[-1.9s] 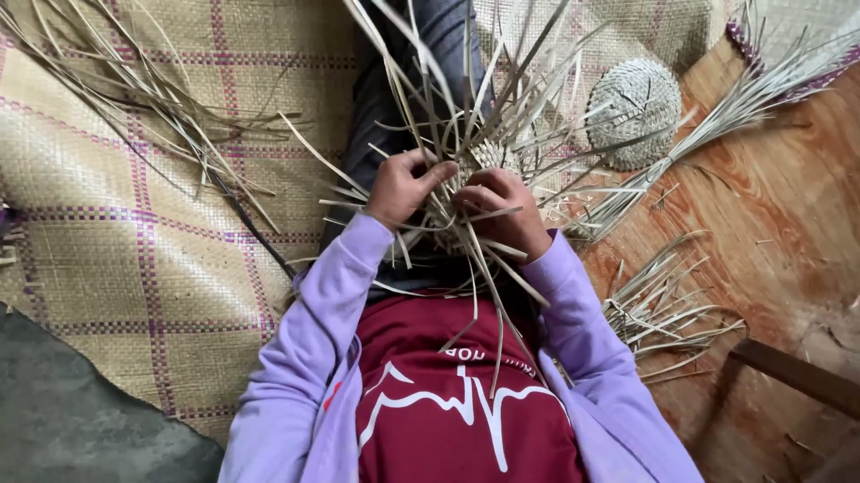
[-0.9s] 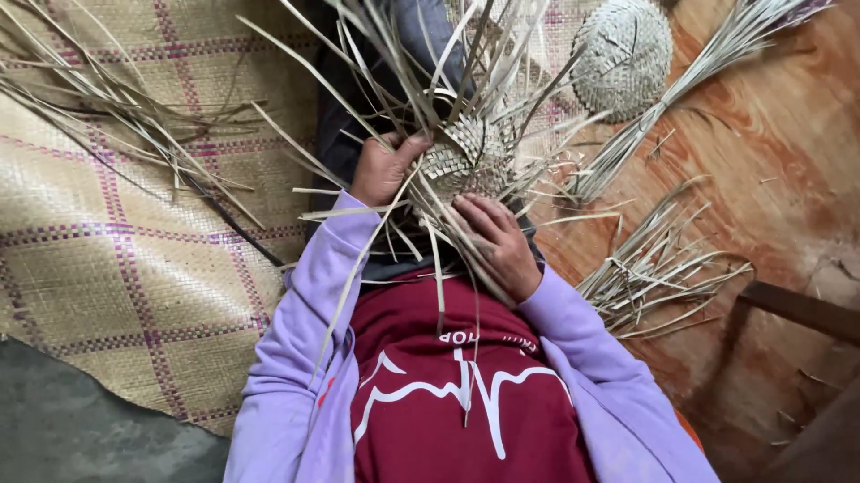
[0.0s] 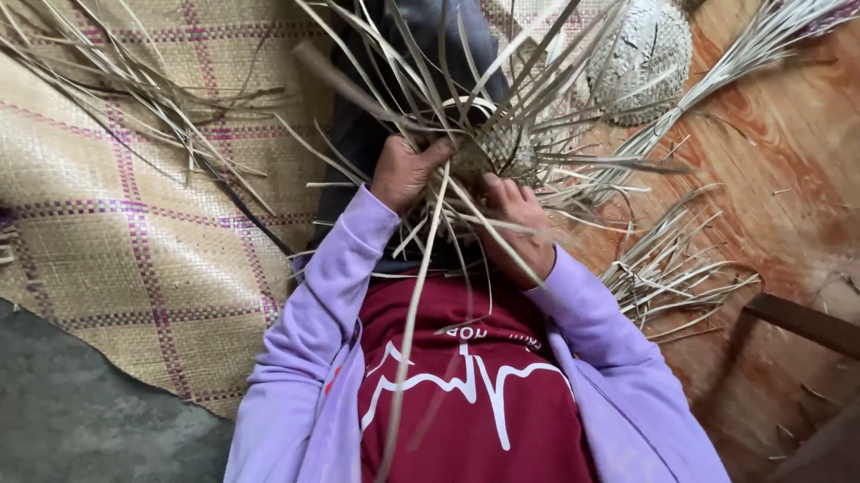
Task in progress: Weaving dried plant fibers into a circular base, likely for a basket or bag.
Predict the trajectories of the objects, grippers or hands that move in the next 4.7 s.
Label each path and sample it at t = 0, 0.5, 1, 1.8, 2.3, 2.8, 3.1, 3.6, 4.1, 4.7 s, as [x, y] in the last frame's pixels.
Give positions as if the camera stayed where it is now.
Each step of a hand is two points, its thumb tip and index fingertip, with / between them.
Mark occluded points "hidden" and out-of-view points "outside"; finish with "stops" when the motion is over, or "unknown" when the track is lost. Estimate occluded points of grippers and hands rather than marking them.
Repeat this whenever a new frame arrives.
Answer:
unfinished woven base with loose fiber ends: [484, 158] [479, 161] [503, 165] [498, 175] [504, 169] [478, 153] [464, 146] [452, 138] [457, 153] [444, 156]
left hand: [453, 146]/[447, 151] [452, 149]/[448, 157] [474, 182]/[470, 161] [455, 172]/[456, 174] [495, 177]/[483, 176] [455, 189]/[457, 178] [451, 164]/[447, 168] [445, 160]/[438, 155] [445, 127]/[454, 163] [451, 232]/[463, 219]
right hand: [468, 206]/[470, 194] [474, 206]/[474, 183] [447, 221]/[447, 212] [472, 227]/[470, 223] [477, 237]/[469, 227] [475, 191]/[472, 174] [457, 179]/[466, 161] [387, 355]/[361, 341] [437, 204]/[456, 168] [451, 208]/[437, 191]

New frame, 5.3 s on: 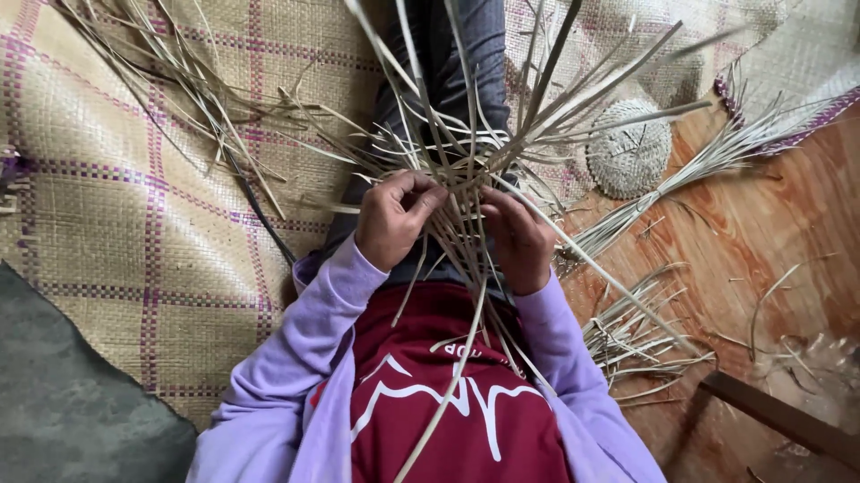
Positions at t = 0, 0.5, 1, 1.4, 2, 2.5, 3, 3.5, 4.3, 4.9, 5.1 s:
unfinished woven base with loose fiber ends: [461, 188] [468, 189] [469, 182] [463, 180] [464, 171] [463, 169] [460, 177] [463, 179] [465, 174] stops
left hand: [447, 190]/[440, 196] [445, 189]/[446, 191] [444, 181]/[448, 179] [430, 178]/[437, 175] [422, 172]/[420, 170] [436, 200]/[425, 192] [415, 194]/[422, 188] [427, 192]/[429, 185] [463, 188]/[457, 180] [448, 180]/[440, 162] [444, 176]/[438, 166]
right hand: [487, 207]/[483, 192] [485, 182]/[486, 177] [458, 163]/[458, 165] [476, 162]/[483, 157] [455, 226]/[445, 220] [454, 218]/[444, 212] [453, 224]/[443, 218] [454, 224]/[445, 220] [461, 172]/[468, 173] [439, 217]/[462, 204] [474, 204]/[460, 198]

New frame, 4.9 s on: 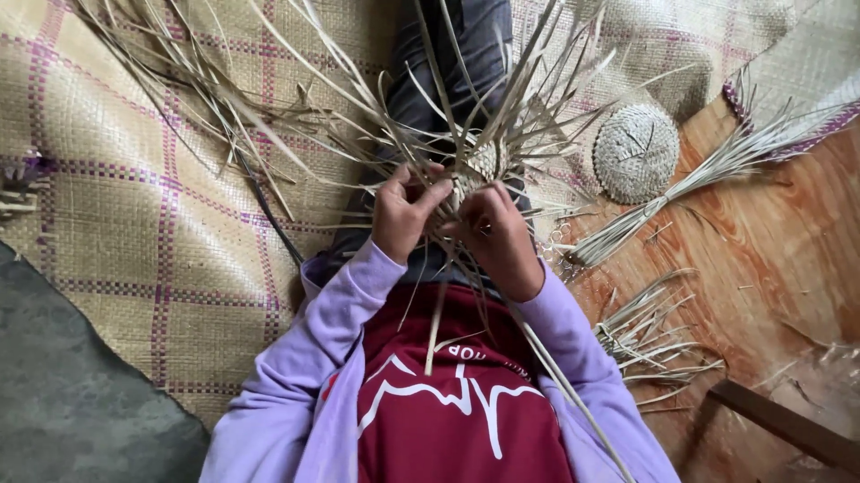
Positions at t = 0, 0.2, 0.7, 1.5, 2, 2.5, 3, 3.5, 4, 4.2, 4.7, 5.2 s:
unfinished woven base with loose fiber ends: [470, 174] [470, 175] [471, 175] [464, 184] [474, 185] [482, 181] [554, 202] [497, 195] [506, 191] [504, 191] [512, 201] [510, 196]
left hand: [452, 185]/[446, 168] [449, 181]/[443, 171] [456, 201]/[452, 173] [431, 188]/[432, 190] [446, 180]/[449, 176] [443, 191]/[446, 187] [522, 208]/[532, 205] [456, 195]/[458, 188] [468, 209]/[460, 190] [460, 190]/[463, 196] [470, 203]/[464, 200] [470, 199]/[466, 199]
right hand: [443, 221]/[466, 209] [478, 209]/[465, 203] [456, 224]/[459, 209] [463, 215]/[473, 205] [456, 211]/[485, 196] [455, 212]/[480, 198] [525, 232]/[553, 205] [516, 210]/[533, 195] [482, 247]/[441, 228] [483, 261]/[482, 250] [515, 281]/[514, 277] [453, 248]/[460, 203]

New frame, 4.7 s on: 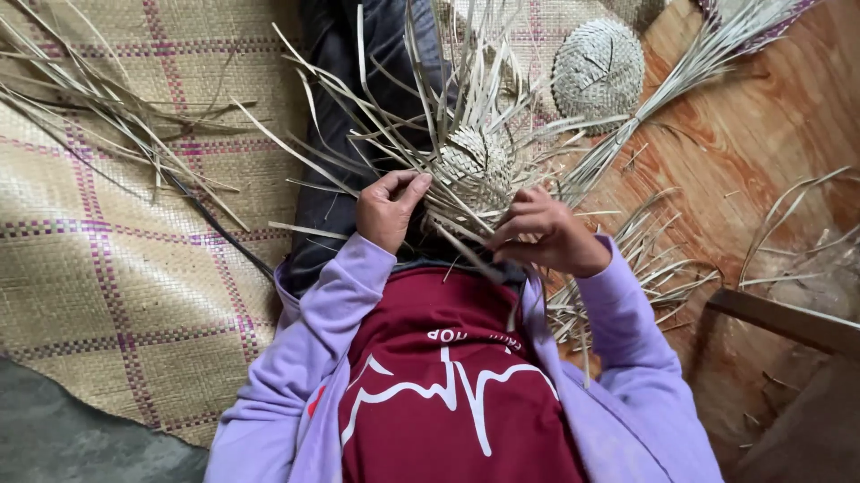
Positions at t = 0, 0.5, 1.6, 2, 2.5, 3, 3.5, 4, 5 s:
unfinished woven base with loose fiber ends: [473, 168] [468, 165] [477, 176] [467, 175] [473, 174] [477, 165] [484, 178] [457, 164] [447, 168]
tied bundle of folded fiber strips: [636, 121] [636, 121] [636, 121] [636, 121] [636, 121] [636, 121] [636, 121] [636, 121] [708, 164]
left hand: [431, 179]/[424, 178] [429, 176]/[425, 176] [422, 190]/[422, 197] [367, 233]/[371, 234] [436, 220]/[441, 205] [469, 234]/[468, 181] [495, 253]/[500, 190] [487, 244]/[491, 183] [616, 233]/[627, 229]
right hand: [493, 254]/[491, 250] [419, 237]/[414, 188] [434, 242]/[446, 195] [437, 253]/[441, 204] [446, 245]/[449, 207] [544, 226]/[535, 206] [639, 235]/[629, 220] [624, 194]/[622, 191] [706, 161]/[693, 155]

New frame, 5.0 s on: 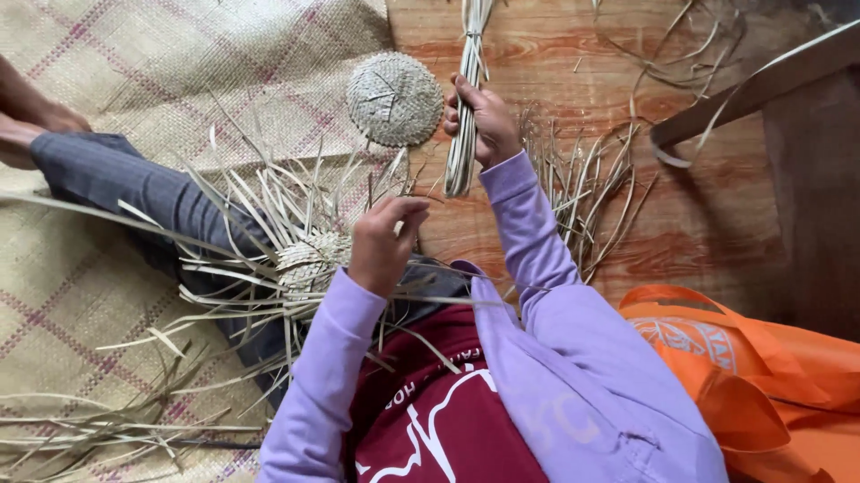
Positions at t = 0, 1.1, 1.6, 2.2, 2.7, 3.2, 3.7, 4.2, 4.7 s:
tied bundle of folded fiber strips: [470, 74] [448, 93] [460, 94] [466, 96] [457, 104] [448, 111] [443, 103] [454, 102] [448, 116]
left hand: [425, 214]/[426, 206] [428, 214]/[427, 213] [388, 194]/[389, 190] [400, 206]/[392, 207] [412, 212]/[408, 210] [423, 211]/[401, 187] [413, 207]/[408, 184] [407, 200]/[406, 187] [404, 200]/[410, 210]
right hand: [463, 76]/[454, 79] [441, 101]/[429, 95] [439, 101]/[444, 100] [473, 100]/[454, 98] [467, 109]/[444, 103] [442, 117]/[439, 112] [451, 106]/[435, 106] [438, 112]/[455, 106] [439, 119]/[453, 117]

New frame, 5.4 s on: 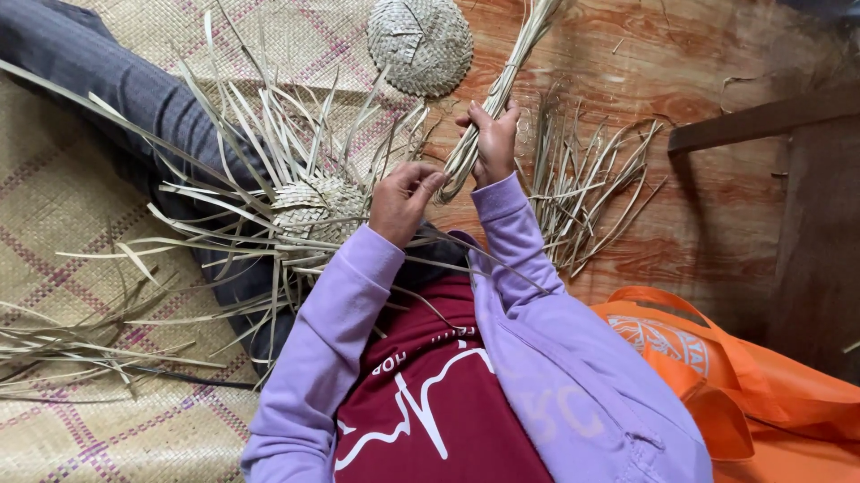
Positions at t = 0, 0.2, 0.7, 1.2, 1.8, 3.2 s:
tied bundle of folded fiber strips: [500, 91] [498, 90] [484, 93] [483, 97] [486, 93] [503, 98]
right hand: [476, 99]/[504, 92] [473, 101]/[504, 90] [471, 104]/[483, 92] [475, 104]/[482, 99] [476, 102]/[483, 99] [476, 116]/[509, 102]

